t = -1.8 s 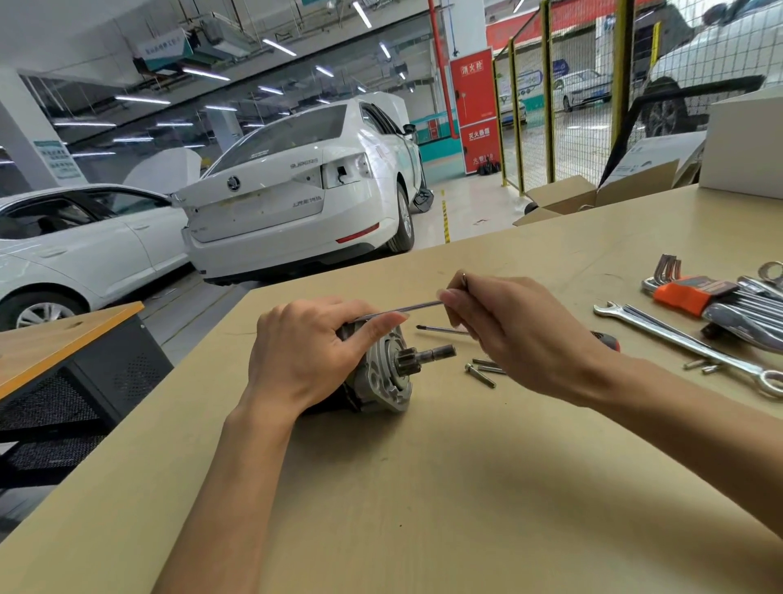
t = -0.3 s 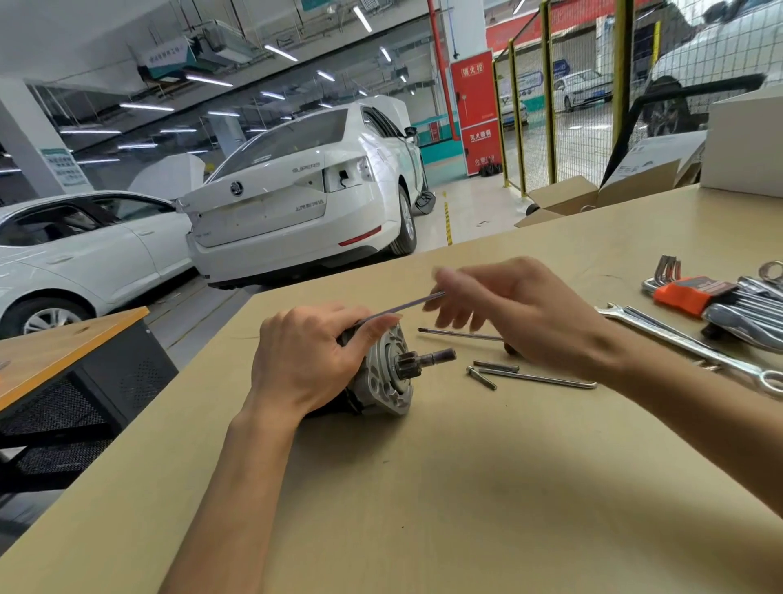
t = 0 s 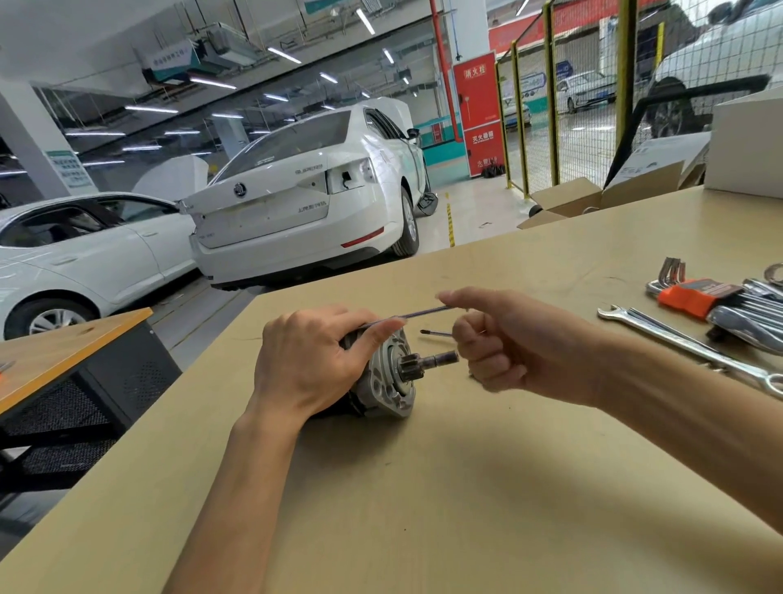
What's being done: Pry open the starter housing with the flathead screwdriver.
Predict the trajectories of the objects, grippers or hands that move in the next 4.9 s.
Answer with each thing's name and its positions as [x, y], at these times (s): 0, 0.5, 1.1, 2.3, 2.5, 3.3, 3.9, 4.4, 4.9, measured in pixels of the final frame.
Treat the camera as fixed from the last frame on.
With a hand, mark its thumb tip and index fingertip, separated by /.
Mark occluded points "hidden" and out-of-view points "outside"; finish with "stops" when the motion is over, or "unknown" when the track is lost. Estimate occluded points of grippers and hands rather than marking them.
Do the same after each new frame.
thin L-shaped hex key: [422, 312] [408, 312] [420, 304] [417, 305] [417, 309] [410, 311] [413, 308] [401, 331] [392, 329]
left hand: [395, 312]/[387, 320] [398, 317]/[380, 315] [390, 308]/[388, 319] [389, 309]/[386, 318] [391, 312]/[386, 321] [389, 312]/[386, 323] [391, 310]/[387, 323] [381, 302]/[372, 335] [366, 296]/[350, 355]
right hand: [434, 296]/[466, 334] [429, 290]/[450, 327] [436, 277]/[445, 320] [431, 291]/[440, 336] [436, 294]/[465, 310] [432, 290]/[443, 323] [444, 291]/[449, 326] [425, 350]/[412, 372] [415, 347]/[425, 357]

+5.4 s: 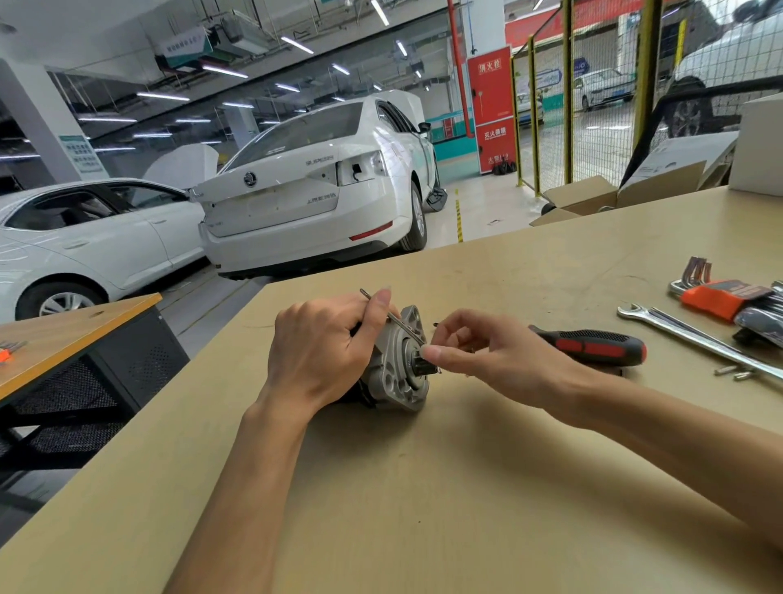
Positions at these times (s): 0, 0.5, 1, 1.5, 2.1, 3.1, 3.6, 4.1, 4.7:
thin L-shaped hex key: [398, 320] [394, 324] [426, 309] [421, 318] [423, 317] [432, 292] [440, 301] [434, 300] [432, 301]
left hand: [381, 288]/[388, 320] [380, 284]/[394, 314] [430, 336]/[384, 307] [431, 333]/[382, 314] [429, 333]/[380, 318] [414, 296]/[411, 306] [417, 301]/[410, 313] stops
right hand: [420, 348]/[426, 350] [407, 356]/[410, 357] [459, 317]/[458, 326] [460, 319]/[450, 325] [461, 315]/[452, 323] [464, 260]/[464, 301] [469, 288]/[513, 297] [459, 284]/[480, 309] [456, 274]/[463, 319]

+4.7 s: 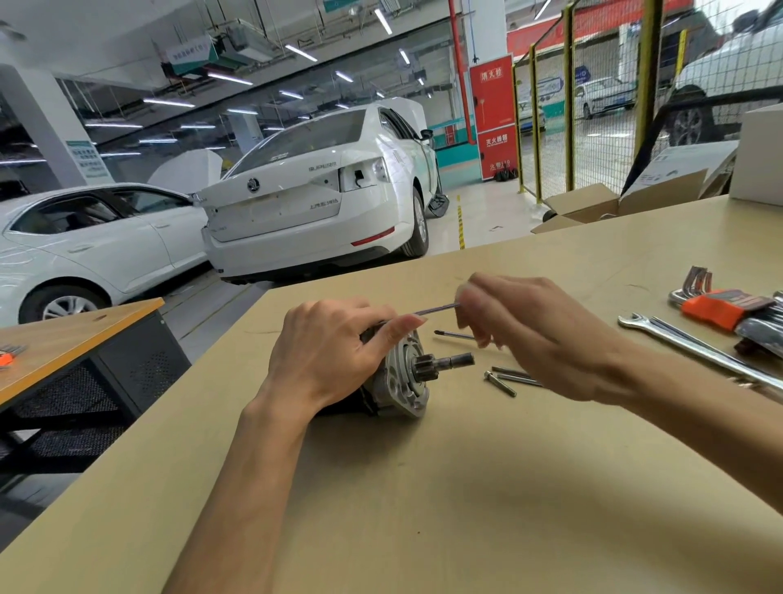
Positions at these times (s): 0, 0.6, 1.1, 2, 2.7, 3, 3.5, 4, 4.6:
thin L-shaped hex key: [432, 310] [433, 311] [423, 309] [445, 308] [432, 305] [433, 308] [434, 306] [428, 303] [431, 287]
left hand: [415, 307]/[409, 323] [417, 308]/[402, 317] [420, 314]/[395, 319] [426, 309]/[409, 325] [426, 306]/[400, 327] [424, 308]/[404, 325] [417, 307]/[405, 325] [417, 305]/[404, 327] [435, 330]/[392, 323]
right hand: [455, 284]/[463, 328] [464, 298]/[470, 320] [470, 304]/[447, 287] [464, 295]/[499, 317] [465, 269]/[464, 329] [467, 288]/[461, 332] [465, 277]/[441, 301] [471, 294]/[447, 287] [395, 296]/[381, 312]

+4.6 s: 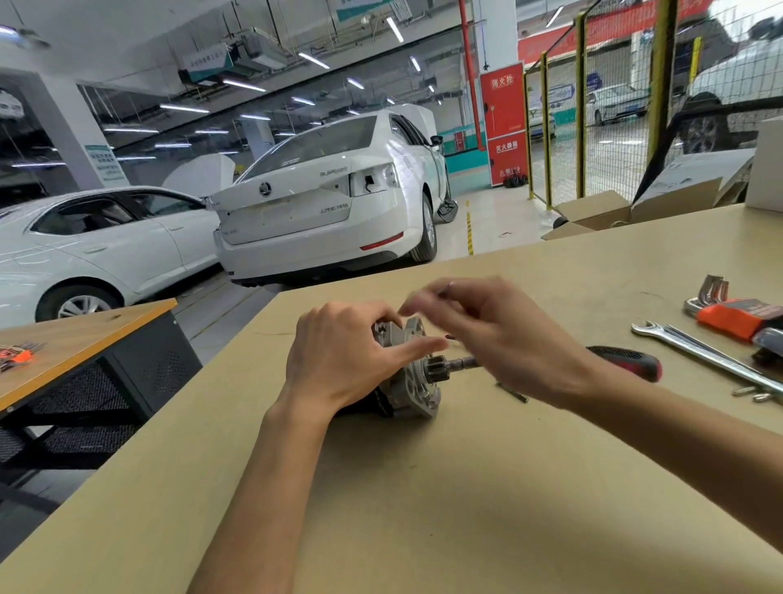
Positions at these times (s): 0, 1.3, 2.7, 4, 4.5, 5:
starter motor: [401, 380] [402, 388] [396, 384] [404, 404] [400, 404] [401, 397]
thin L-shaped hex key: [447, 291] [499, 328] [524, 358] [487, 337] [478, 333] [485, 344]
small metal bolt: hidden [475, 346] [508, 380] stops
left hand: [450, 333]/[405, 327] [423, 331]/[394, 338] [392, 338]/[405, 338] [455, 341]/[456, 333] [460, 345]/[455, 369] [366, 274]/[449, 326]
right hand: [411, 300]/[396, 315] [478, 328]/[476, 328] [514, 299]/[545, 305] [495, 259]/[496, 308] [479, 290]/[507, 342] [483, 329]/[501, 360]

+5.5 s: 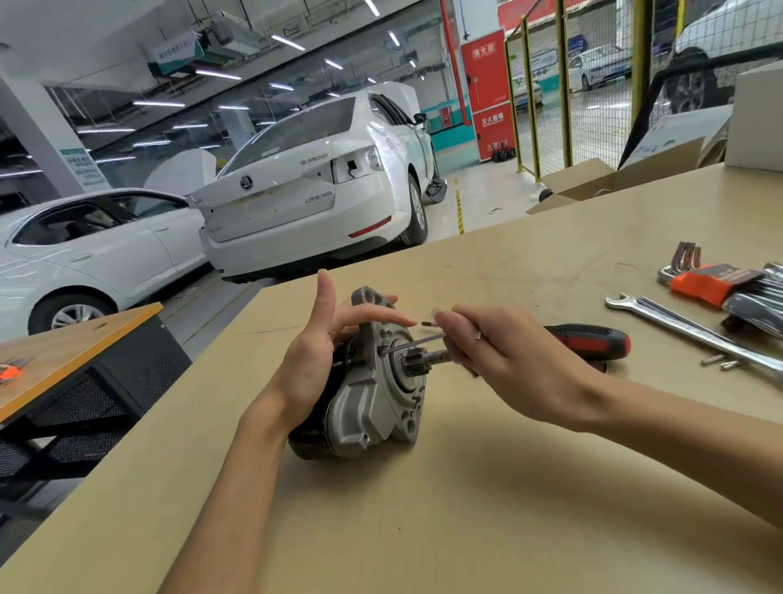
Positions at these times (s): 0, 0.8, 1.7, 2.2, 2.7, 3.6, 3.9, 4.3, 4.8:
thin L-shaped hex key: [425, 340] [433, 328] [477, 307] [465, 379] stops
thicker L-shaped hex key: [508, 373] [508, 373] [508, 373] [508, 373] [540, 377] [444, 337] [436, 326] [425, 333] [426, 335]
left hand: [325, 275]/[410, 323] [406, 342]/[406, 355] [396, 332]/[410, 340] [397, 335]/[410, 340] [343, 292]/[408, 310] [336, 301]/[395, 295] [347, 307]/[400, 300] [370, 322]/[402, 299] [407, 348]/[420, 357]
right hand: [437, 310]/[464, 359] [450, 311]/[469, 353] [507, 278]/[525, 307] [507, 330]/[518, 337] [546, 371]/[562, 362] [453, 303]/[436, 317] [454, 296]/[437, 303] [442, 318]/[427, 313] [426, 312]/[408, 301]

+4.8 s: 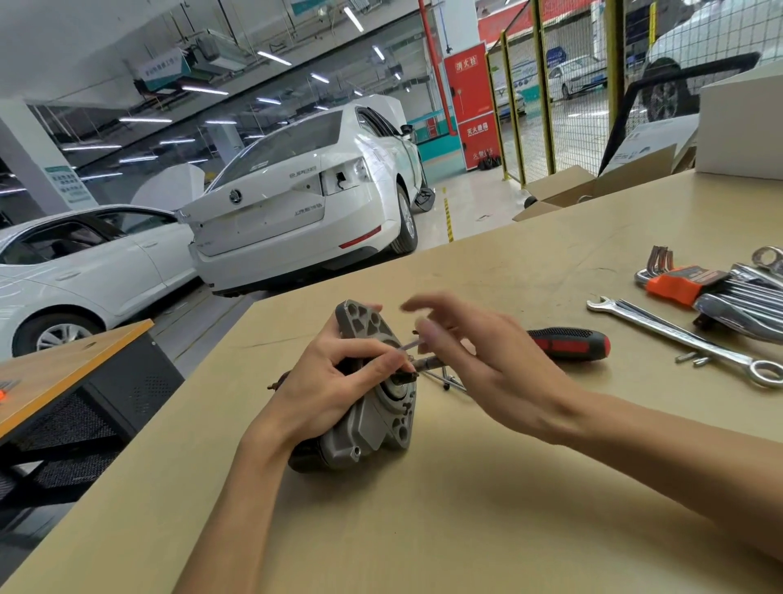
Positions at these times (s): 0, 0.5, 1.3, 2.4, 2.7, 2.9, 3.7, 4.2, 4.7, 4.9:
thicker L-shaped hex key: [414, 344] [433, 338] [434, 336] [432, 340] [433, 338] [430, 336] [431, 334] [434, 342] stops
left hand: [399, 357]/[412, 365] [405, 351]/[412, 363] [412, 346]/[419, 358] [398, 354]/[396, 374] stops
right hand: [416, 322]/[398, 311] [445, 320]/[484, 335] [448, 320]/[465, 353] [451, 325]/[475, 337] [454, 332]/[467, 339] [456, 334]/[461, 356] [445, 296]/[496, 365] [447, 331]/[471, 371] [449, 331]/[468, 340] [444, 327]/[462, 352]

